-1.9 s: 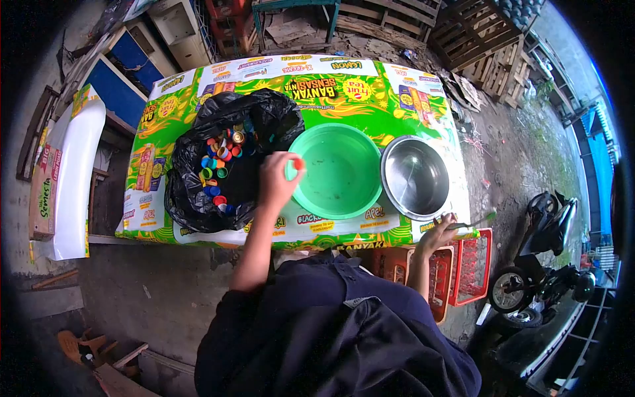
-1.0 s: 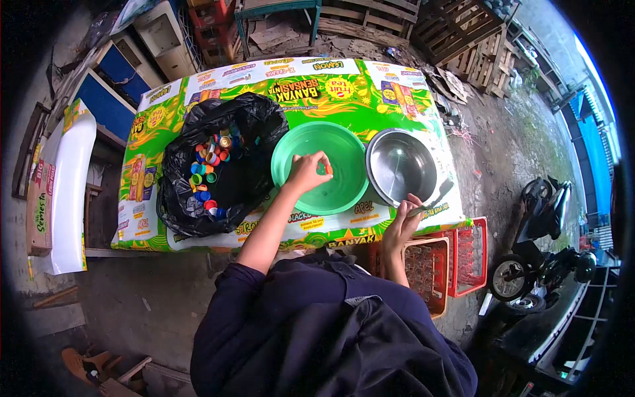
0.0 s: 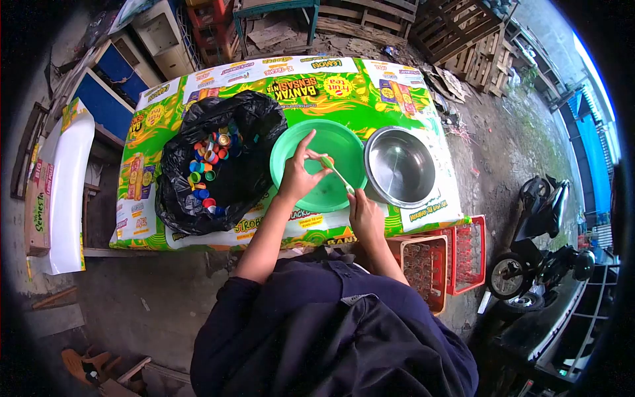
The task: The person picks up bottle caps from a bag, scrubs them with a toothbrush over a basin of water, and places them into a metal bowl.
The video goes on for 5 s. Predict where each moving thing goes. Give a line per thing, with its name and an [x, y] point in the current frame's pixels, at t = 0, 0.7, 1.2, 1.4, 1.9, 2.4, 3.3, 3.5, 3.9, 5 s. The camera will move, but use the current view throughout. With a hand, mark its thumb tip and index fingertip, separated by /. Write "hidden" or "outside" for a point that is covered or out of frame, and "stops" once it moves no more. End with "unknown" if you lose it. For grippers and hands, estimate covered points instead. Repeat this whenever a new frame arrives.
green and white toothbrush: [344, 182] [347, 183] [349, 177] [348, 185] [346, 180] [336, 179] [335, 174] [348, 166] [332, 158] [407, 163]
left hand: [333, 171]/[315, 131] [325, 172]/[298, 133] [327, 173]/[301, 133] [323, 171]/[296, 132] [316, 158]/[322, 155] [311, 156]/[323, 153] [308, 156]/[322, 157] [311, 159]/[326, 161] [327, 174]/[337, 174] [234, 166]/[228, 156]
right hand: [350, 196]/[356, 200] [352, 197]/[358, 200] [351, 193]/[358, 195] [353, 200]/[359, 203] [349, 196]/[354, 202] [345, 194]/[351, 198] [343, 190]/[349, 193] [351, 183]/[356, 186] [334, 177]/[335, 170] [397, 182]/[404, 182]

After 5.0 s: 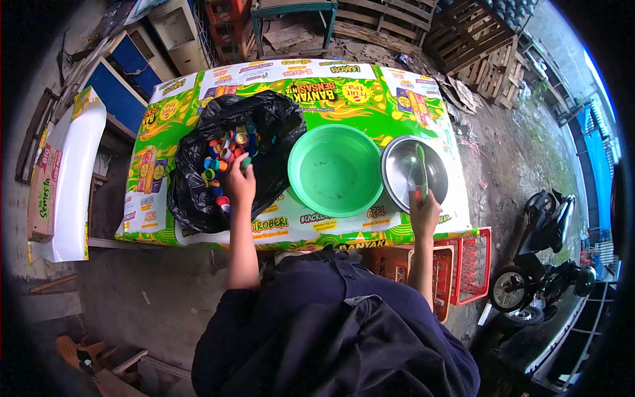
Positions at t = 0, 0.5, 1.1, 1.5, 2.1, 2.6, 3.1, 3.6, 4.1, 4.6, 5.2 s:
green and white toothbrush: [424, 173] [420, 183] [417, 188] [400, 186] [377, 177] [369, 186] [362, 183] [366, 187] [385, 181] [387, 181] [364, 179]
green bottle cap: [246, 162] [296, 166] [346, 173] [351, 162] [354, 167] [345, 164] [348, 167] [350, 169] [339, 160] [347, 161] [348, 162]
left hand: [251, 166]/[245, 155] [345, 183]/[351, 166] [348, 181]/[351, 165] [354, 169]/[354, 155] [351, 172]/[345, 147] [344, 170]/[334, 143] [347, 174]/[337, 147] [351, 178]/[349, 161] [341, 166]/[339, 154] [338, 150]/[352, 166] [337, 152]/[351, 167]
right hand: [413, 191]/[419, 191] [408, 201]/[415, 197] [403, 205]/[409, 200] [386, 202]/[391, 199] [379, 195]/[383, 200] [370, 204]/[374, 208] [365, 202]/[370, 205] [366, 204]/[368, 211] [386, 202]/[387, 208] [379, 194]/[382, 189] [370, 198]/[373, 193]

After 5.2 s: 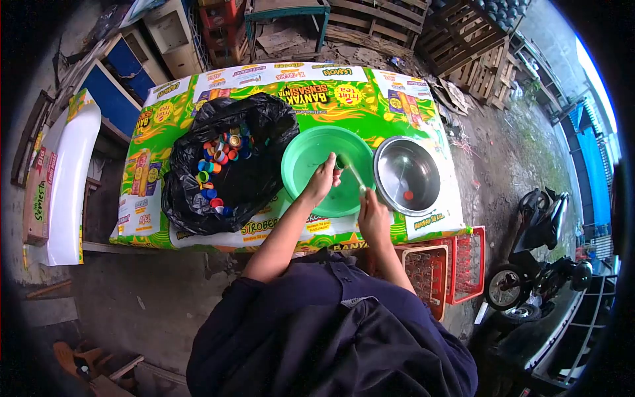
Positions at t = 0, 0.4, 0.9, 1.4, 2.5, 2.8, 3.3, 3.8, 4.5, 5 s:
green and white toothbrush: [357, 179] [357, 172] [409, 165] [408, 176] [382, 181] [388, 181] [396, 186] [392, 184] [354, 189] [361, 194]
green bottle cap: [340, 162] [338, 171] hidden hidden hidden hidden [411, 200] stops
blue bottle cap: hidden hidden hidden hidden [245, 176] [275, 166] [331, 181] [333, 180] [340, 171] [334, 171]
left hand: [330, 152]/[344, 167] [330, 163]/[342, 176] [247, 166]/[242, 160] [248, 157]/[244, 150] [250, 180]/[243, 166] [280, 172]/[275, 159] [327, 187]/[333, 177] [330, 187]/[335, 174] [345, 180]/[332, 148] [341, 178]/[320, 152]
right hand: [363, 197]/[366, 192] [350, 191]/[353, 184] [403, 184]/[407, 185] [398, 196]/[405, 191] [377, 200]/[383, 193] [380, 200]/[385, 195] [388, 204]/[393, 198] [384, 203]/[390, 197] [359, 204]/[364, 205] [364, 208]/[368, 210]

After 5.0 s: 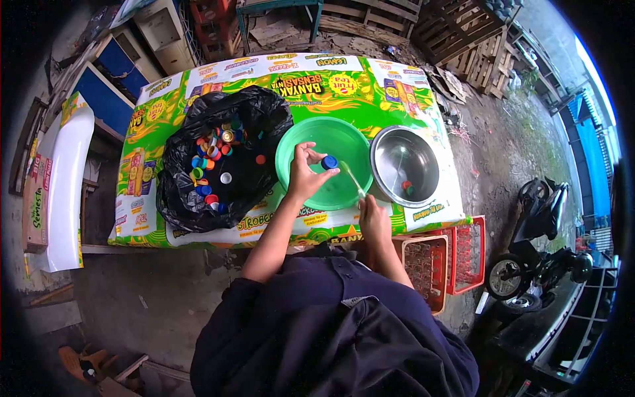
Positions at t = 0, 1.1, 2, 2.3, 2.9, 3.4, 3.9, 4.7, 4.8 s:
green and white toothbrush: [357, 186] [353, 187] [342, 182] [358, 175] [383, 168] [377, 169] [408, 161] [408, 170] [407, 170]
blue bottle cap: [329, 163] [327, 160] [326, 161] [327, 164] [339, 153] [370, 168] [388, 171] [414, 176] [414, 176]
orange bottle cap: [260, 159] [260, 159] [260, 159] [260, 159] [260, 159] [260, 159] [289, 165] [325, 173] [327, 170]
left hand: [337, 170]/[314, 144] [335, 167]/[316, 143] [316, 150]/[330, 165] [324, 152]/[329, 167] [340, 159]/[338, 148] [329, 166]/[331, 157] [263, 163]/[260, 155] [321, 179]/[329, 147] [326, 178]/[331, 147]
right hand: [361, 201]/[366, 203] [358, 201]/[362, 206] [352, 198]/[358, 198] [364, 190]/[369, 191] [385, 187]/[387, 191] [369, 179]/[372, 177] [401, 182]/[407, 177] [399, 191]/[406, 187] [397, 191]/[405, 186]

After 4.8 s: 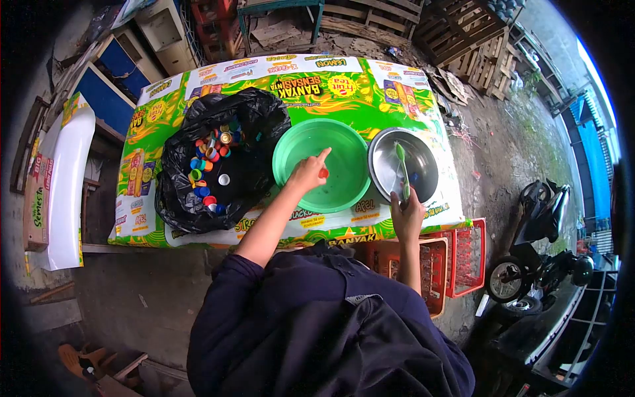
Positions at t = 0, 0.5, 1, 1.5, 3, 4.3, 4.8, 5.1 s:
green and white toothbrush: [405, 173] [377, 175] [352, 182] [348, 184] [355, 178] [346, 180] [336, 179] [331, 157]
orange bottle cap: [323, 173] [327, 167] [329, 166] [325, 167] [326, 159] [325, 159] [319, 161] [326, 172]
left hand: [323, 181]/[329, 149] [328, 174]/[327, 142] [335, 175]/[312, 133] [331, 174]/[305, 136] [328, 161]/[308, 137] [318, 157]/[325, 157] [313, 158]/[320, 157] [317, 165]/[325, 167]
right hand: [395, 194]/[402, 189] [375, 195]/[380, 187] [355, 204]/[357, 197] [352, 205]/[356, 202] [359, 197]/[362, 202] [348, 196]/[352, 194] [341, 199]/[346, 200] [330, 181]/[332, 176]

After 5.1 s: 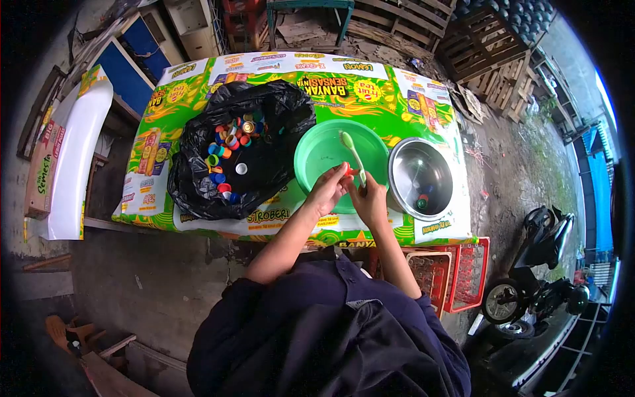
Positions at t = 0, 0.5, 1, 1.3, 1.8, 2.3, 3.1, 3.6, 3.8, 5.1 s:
green and white toothbrush: [356, 159] [424, 160] [430, 175] [430, 182] [419, 181] [403, 179] [379, 186] [372, 186] [371, 182] [371, 181]
orange bottle cap: [349, 173] [411, 188] hidden hidden hidden [421, 196] stops
white and blue bottle cap: [241, 169] [282, 166] [329, 164] [342, 177] [354, 174] [346, 167] [355, 162] [357, 160] [359, 162] [350, 158]
left hand: [341, 165]/[348, 168] [254, 165]/[245, 155] [328, 172]/[331, 151] [336, 176]/[349, 159] [351, 182]/[355, 167] [343, 176]/[346, 145] [358, 174]/[340, 138] [353, 162]/[354, 153] [357, 165]/[361, 160] [342, 155]/[351, 161]
right hand: [352, 182]/[355, 177] [419, 179]/[422, 175] [420, 193]/[423, 187] [421, 201]/[424, 196] [410, 201]/[413, 194] [399, 198]/[403, 193] [374, 207]/[380, 210] [372, 204]/[376, 211] [371, 200]/[374, 205] [372, 198]/[377, 200]

